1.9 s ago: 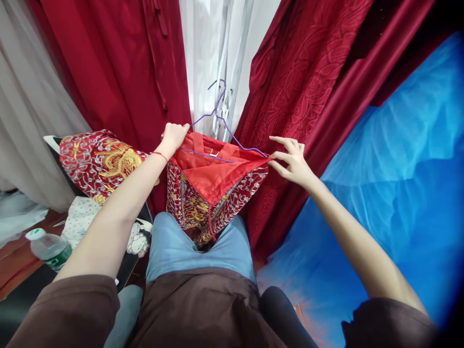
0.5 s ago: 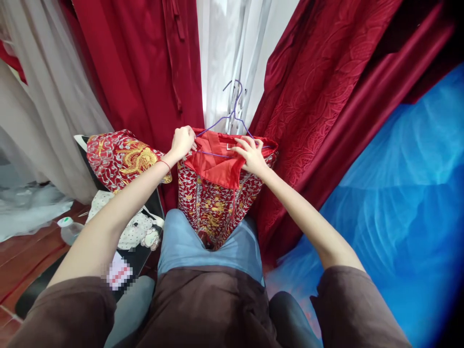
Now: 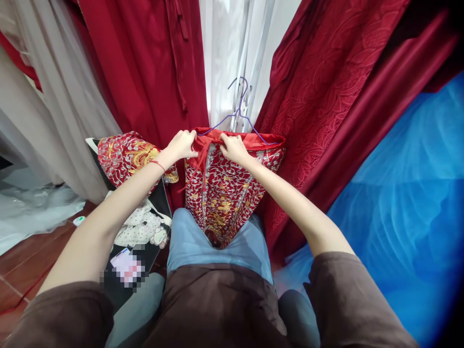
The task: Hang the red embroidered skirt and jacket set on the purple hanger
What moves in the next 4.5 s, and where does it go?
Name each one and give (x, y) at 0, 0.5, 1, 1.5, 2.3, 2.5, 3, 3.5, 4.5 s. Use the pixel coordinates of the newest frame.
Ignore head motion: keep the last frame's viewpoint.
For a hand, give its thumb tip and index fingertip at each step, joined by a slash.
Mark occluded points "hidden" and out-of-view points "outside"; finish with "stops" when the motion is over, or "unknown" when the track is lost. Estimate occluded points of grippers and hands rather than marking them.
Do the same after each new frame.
red embroidered skirt: (226, 189) (227, 186) (229, 186) (230, 187) (237, 167) (238, 168) (236, 163) (234, 168) (236, 164)
left hand: (196, 151)/(195, 139) (206, 151)/(199, 144) (213, 149)/(216, 144) unknown
right hand: (222, 145)/(219, 141) (216, 146)/(223, 137) (219, 146)/(218, 145) (219, 144)/(221, 141) (224, 180)/(216, 178) (218, 178)/(218, 175) (218, 167)/(215, 166) (205, 178)/(206, 181) (210, 187)/(209, 190)

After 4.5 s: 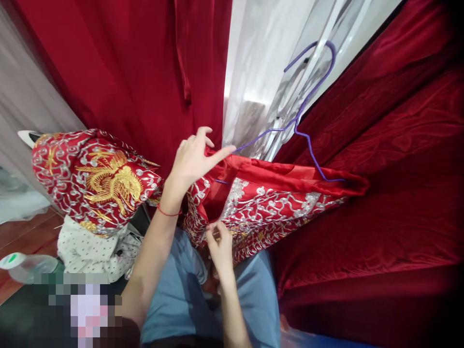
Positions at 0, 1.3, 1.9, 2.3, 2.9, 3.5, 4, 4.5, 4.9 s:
red embroidered skirt: (257, 208) (260, 202) (259, 202) (260, 203) (263, 206) (272, 215) (258, 205) (254, 202) (252, 203)
left hand: (229, 147)/(214, 133) (204, 228)/(208, 223) (207, 224)/(208, 222) (211, 223)/(212, 225) (211, 222)/(209, 229) (224, 161)/(223, 163) (213, 208)/(217, 204) (205, 223)/(209, 225) (189, 224)/(192, 222)
right hand: (210, 227)/(208, 232) (205, 228)/(204, 232) (208, 215)/(206, 219) (216, 188)/(215, 193) (227, 173)/(224, 177) (226, 189)/(222, 194) (221, 194)/(215, 197) (211, 203)/(209, 210) (201, 217)/(201, 221)

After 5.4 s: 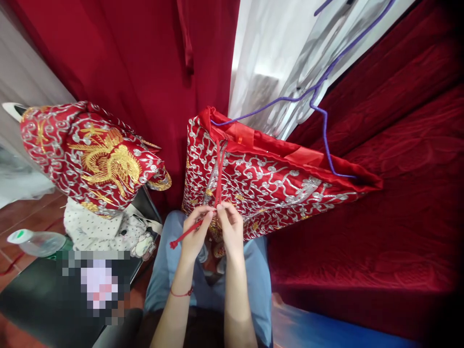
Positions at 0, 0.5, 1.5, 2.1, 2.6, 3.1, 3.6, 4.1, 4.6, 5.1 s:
red embroidered skirt: (257, 184) (260, 185) (263, 186) (264, 184) (262, 187) (262, 186) (261, 185) (264, 185) (268, 191) (258, 195)
left hand: (212, 212)/(214, 211) (213, 209)/(216, 206) (207, 201)/(213, 206) (227, 168)/(230, 169) (209, 153)/(206, 144) (205, 167)/(197, 160) (190, 169)/(191, 172) (213, 177)/(218, 176) (192, 166)/(192, 169) (170, 156)/(175, 160)
right hand: (217, 205)/(215, 206) (226, 208)/(224, 210) (223, 211)/(220, 213) (224, 210)/(215, 210) (221, 213)/(213, 214) (216, 211)/(209, 214) (225, 209)/(213, 212) (219, 194)/(223, 189) (245, 176)/(240, 189) (339, 203)/(317, 211)

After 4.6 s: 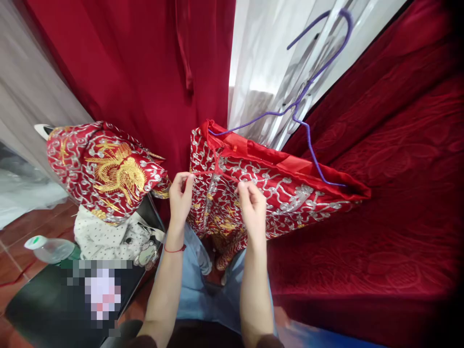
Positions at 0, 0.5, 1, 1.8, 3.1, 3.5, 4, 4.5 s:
red embroidered skirt: (265, 198) (254, 201) (251, 198) (248, 204) (249, 209) (244, 206) (247, 202) (248, 204)
left hand: (193, 175)/(194, 177) (173, 166)/(178, 170) (214, 163)/(207, 150) (207, 160)/(213, 162) (227, 173)/(221, 174) (205, 137)/(203, 144) (196, 127)/(195, 132) (213, 135)/(219, 130)
right hand: (242, 183)/(238, 196) (326, 207)/(308, 216) (255, 189)/(249, 191) (243, 156)/(237, 165) (223, 168)/(217, 166) (250, 151)/(245, 149) (258, 158)/(255, 159) (344, 199)/(342, 186)

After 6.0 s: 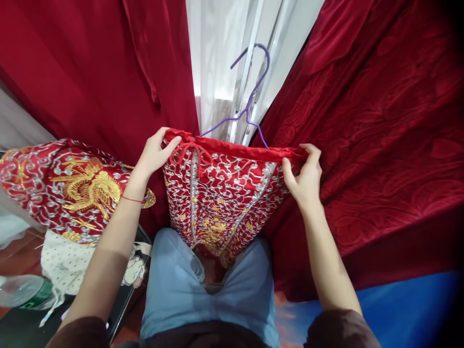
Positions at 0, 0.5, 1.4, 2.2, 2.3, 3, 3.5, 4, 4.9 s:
red embroidered skirt: (221, 198) (219, 204) (256, 208) (256, 208) (256, 208) (256, 208) (256, 208) (227, 210) (220, 204)
red embroidered jacket: (69, 190) (69, 190) (150, 225) (229, 273) (212, 275) (176, 252) (162, 215) (122, 170) (154, 174)
left hand: (181, 138)/(179, 133) (181, 144)/(177, 140) (174, 167)/(167, 166) (202, 174)/(200, 178) (197, 149)/(194, 152) (195, 171)/(176, 161) (156, 147)/(143, 153) (117, 81)/(107, 87) (198, 130)/(183, 131)
right hand: (285, 159)/(295, 144) (274, 163)/(276, 157) (175, 268)/(129, 282) (251, 189)/(246, 168) (243, 213)/(208, 194) (208, 152)/(206, 147) (164, 163)/(182, 127) (164, 164)/(184, 165) (185, 148)/(188, 138)

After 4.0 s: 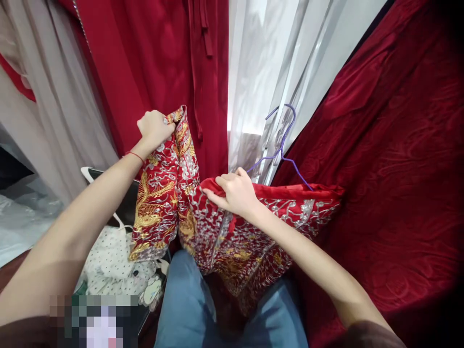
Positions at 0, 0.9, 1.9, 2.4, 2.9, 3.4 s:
red embroidered skirt: (254, 237) (244, 230) stops
red embroidered jacket: (165, 189) (191, 191) (257, 169) (266, 172) (263, 174) (256, 165)
left hand: (177, 126)/(169, 129) (230, 160)/(216, 159) (267, 168)/(250, 167) (284, 160)/(268, 167) (272, 154)/(259, 166) (257, 153)/(232, 152)
right hand: (205, 187)/(218, 190) (220, 175)/(223, 167) (269, 170)/(274, 184) (270, 169)/(283, 179) unknown

